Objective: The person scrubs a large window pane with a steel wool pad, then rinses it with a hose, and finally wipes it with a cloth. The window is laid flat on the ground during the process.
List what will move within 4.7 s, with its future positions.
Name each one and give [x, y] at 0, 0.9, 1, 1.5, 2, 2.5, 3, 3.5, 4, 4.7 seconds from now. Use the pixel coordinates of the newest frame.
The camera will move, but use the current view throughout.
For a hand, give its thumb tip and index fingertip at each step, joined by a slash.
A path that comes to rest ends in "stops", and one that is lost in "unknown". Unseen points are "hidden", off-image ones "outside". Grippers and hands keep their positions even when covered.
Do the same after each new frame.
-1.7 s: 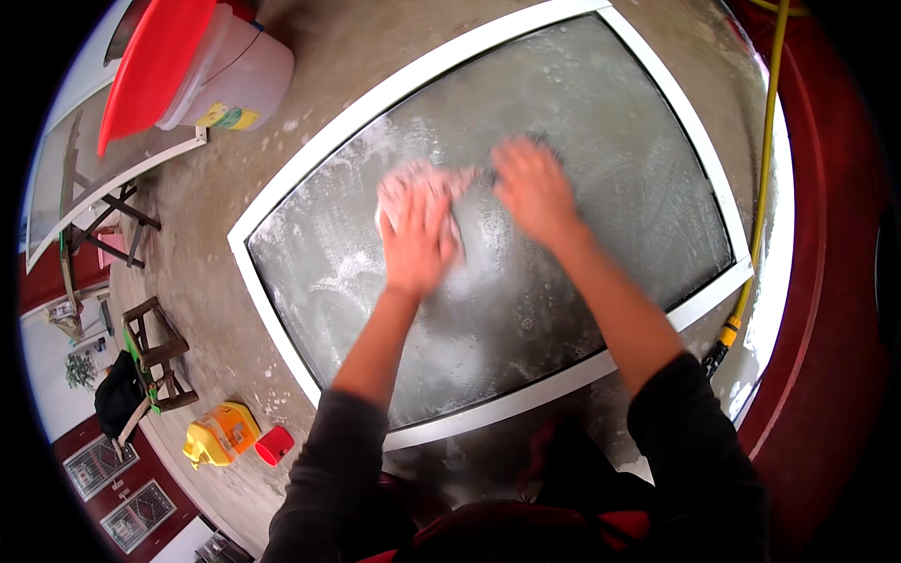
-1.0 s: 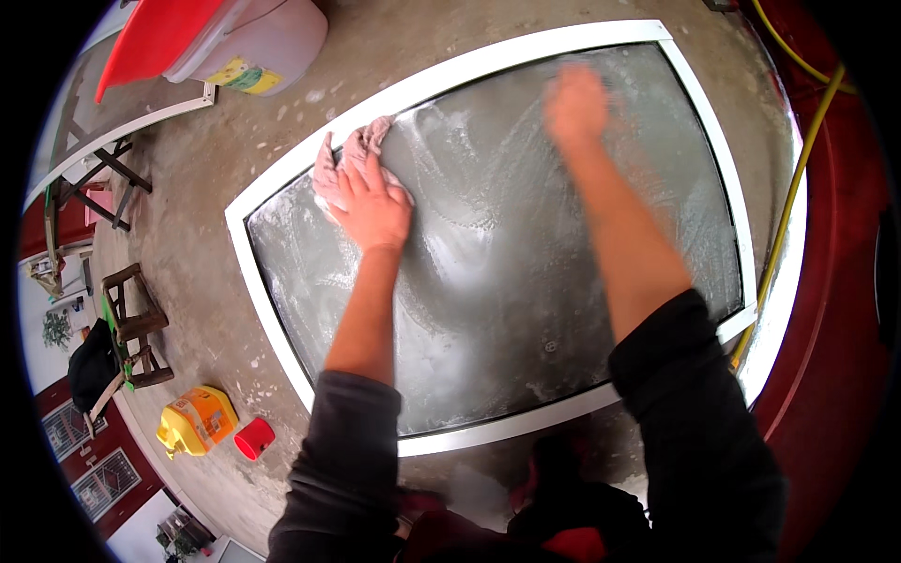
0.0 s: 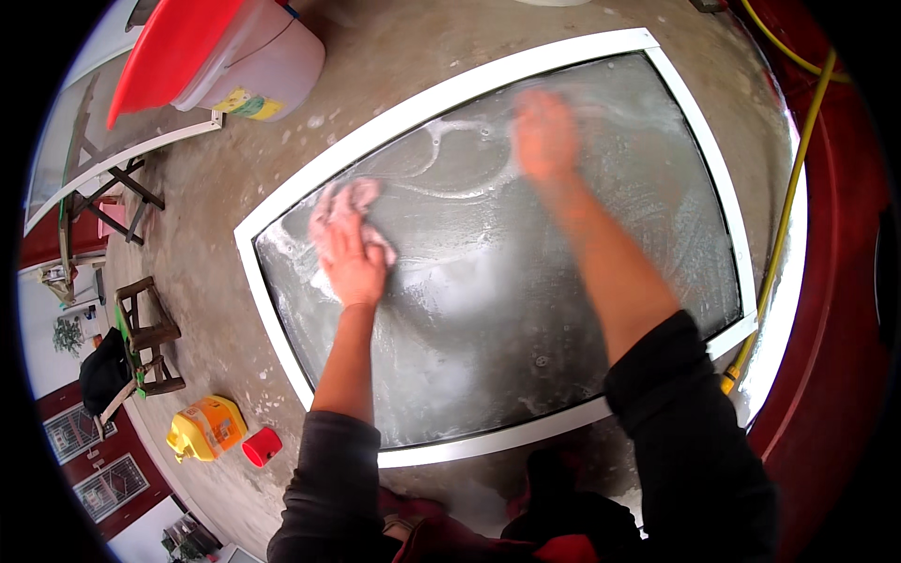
pink cloth: [349, 228] [323, 230] [376, 200] [422, 210] [400, 210] [473, 186] [535, 127] [599, 144] [590, 161] [470, 162]
steel wool pad: [541, 115] [568, 114] [514, 135] [473, 157] [508, 202] [554, 184] [629, 93] [640, 92] [655, 111] [535, 123]
left hand: [373, 247]/[358, 211] [377, 220]/[355, 191] [409, 216]/[394, 182] [426, 248]/[424, 207] [422, 245]/[423, 204] [491, 235]/[493, 193] [564, 177]/[568, 141] [608, 195]/[627, 165] [592, 210]/[609, 175] [489, 207]/[484, 166]
right hand: [527, 111]/[527, 97] [532, 126]/[534, 107] [503, 142]/[502, 121] [480, 154]/[472, 132] [514, 218]/[501, 192] [555, 206]/[550, 174] [624, 110]/[630, 87] [632, 105]/[638, 82] [641, 128]/[648, 101] [537, 131]/[537, 106]

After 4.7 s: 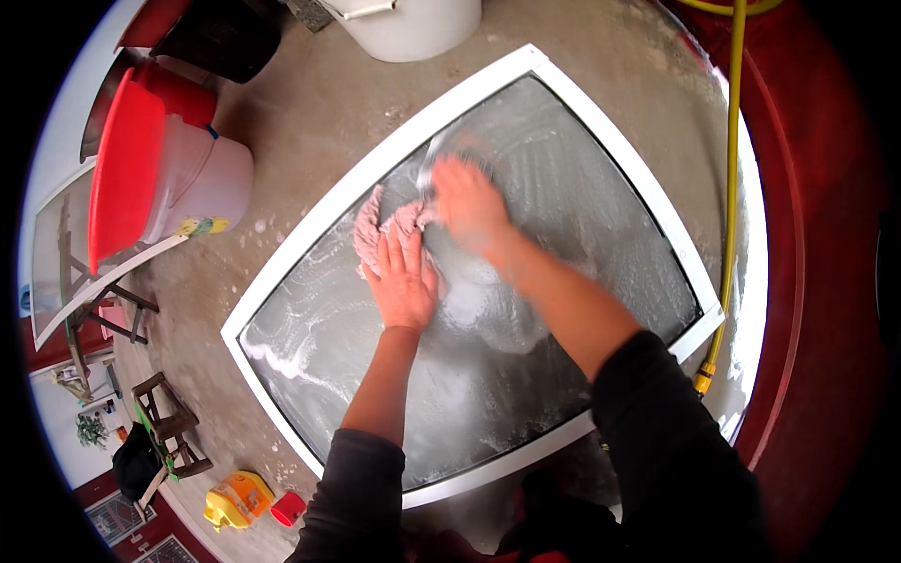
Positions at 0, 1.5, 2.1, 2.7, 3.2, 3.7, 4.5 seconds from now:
pink cloth: [394, 234] [343, 383] [355, 391] [358, 390] [338, 377] [305, 377] [261, 328]
steel wool pad: [448, 177] [505, 148] [476, 156] [458, 177] [374, 260] [335, 356] [282, 319]
left hand: [421, 271]/[408, 234] [379, 405]/[361, 378] [389, 410]/[371, 387] [390, 408]/[371, 387] [367, 394]/[350, 367] [335, 390]/[315, 365] [291, 346]/[272, 325]
right hand: [450, 185]/[446, 159] [465, 167]/[472, 141] [446, 165]/[456, 142] [419, 190]/[423, 176] [376, 271]/[362, 251] [337, 363]/[316, 348] [294, 342]/[280, 326]

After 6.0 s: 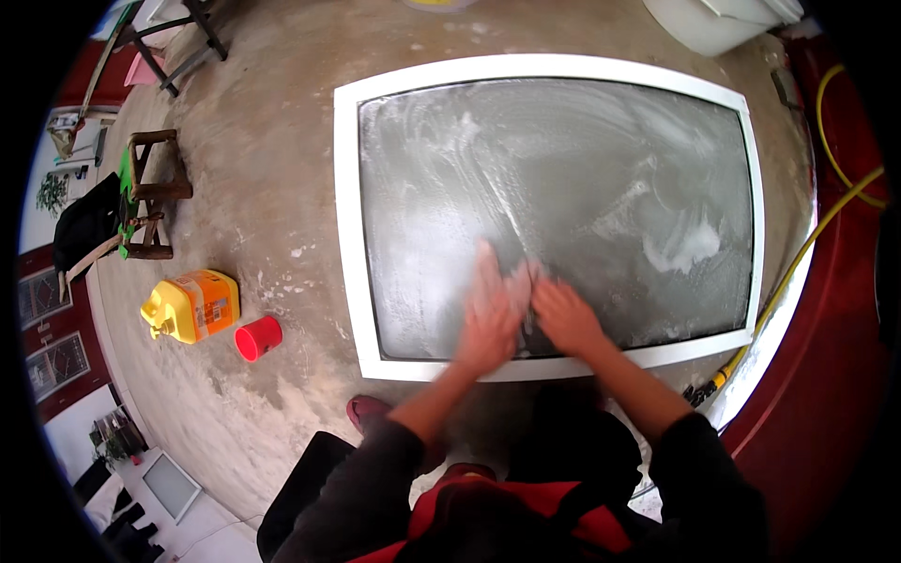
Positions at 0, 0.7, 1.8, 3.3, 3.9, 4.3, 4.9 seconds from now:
pink cloth: [498, 289] [568, 178] [658, 236] [418, 304] [553, 288] [593, 220] [519, 231]
steel wool pad: [546, 296] [607, 201] [726, 265] [517, 317] [620, 279] [663, 211] [588, 238]
left hand: [516, 310]/[527, 271] [576, 241]/[586, 206] [645, 284]/[666, 263] [442, 335]/[439, 299] [540, 329]/[568, 298] [589, 271]/[610, 236] [512, 283]/[538, 249]
right hand: [545, 310]/[538, 284] [596, 231]/[603, 202] [704, 268]/[718, 252] [525, 327]/[499, 313] [619, 292]/[620, 260] [654, 226]/[661, 201] [597, 242]/[591, 218]

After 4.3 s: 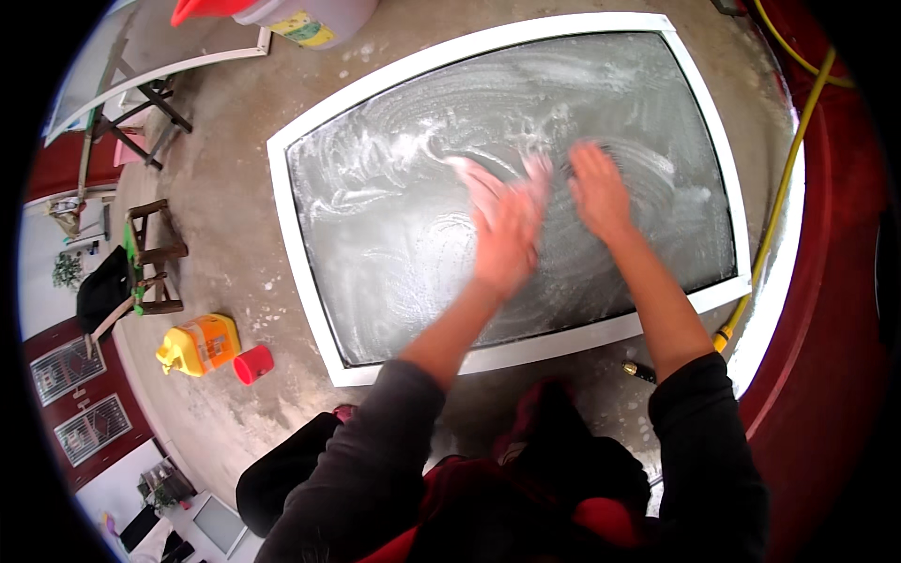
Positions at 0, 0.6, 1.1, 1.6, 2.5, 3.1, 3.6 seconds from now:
pink cloth: [507, 197] [434, 229] [338, 222] [314, 197] [414, 106] [318, 161] [340, 183]
steel wool pad: [587, 165] [503, 217] [456, 185] [351, 213] [423, 158] [363, 173] [378, 152]
left hand: [518, 251]/[529, 208] [441, 282]/[456, 241] [333, 265]/[350, 232] [322, 227]/[328, 195] [401, 147]/[425, 119] [318, 202]/[335, 172] [333, 225]/[351, 203]
right hand: [581, 184]/[581, 154] [514, 219]/[500, 196] [454, 205]/[449, 175] [345, 231]/[343, 204] [411, 169]/[421, 142] [361, 186]/[359, 162] [373, 160]/[375, 137]

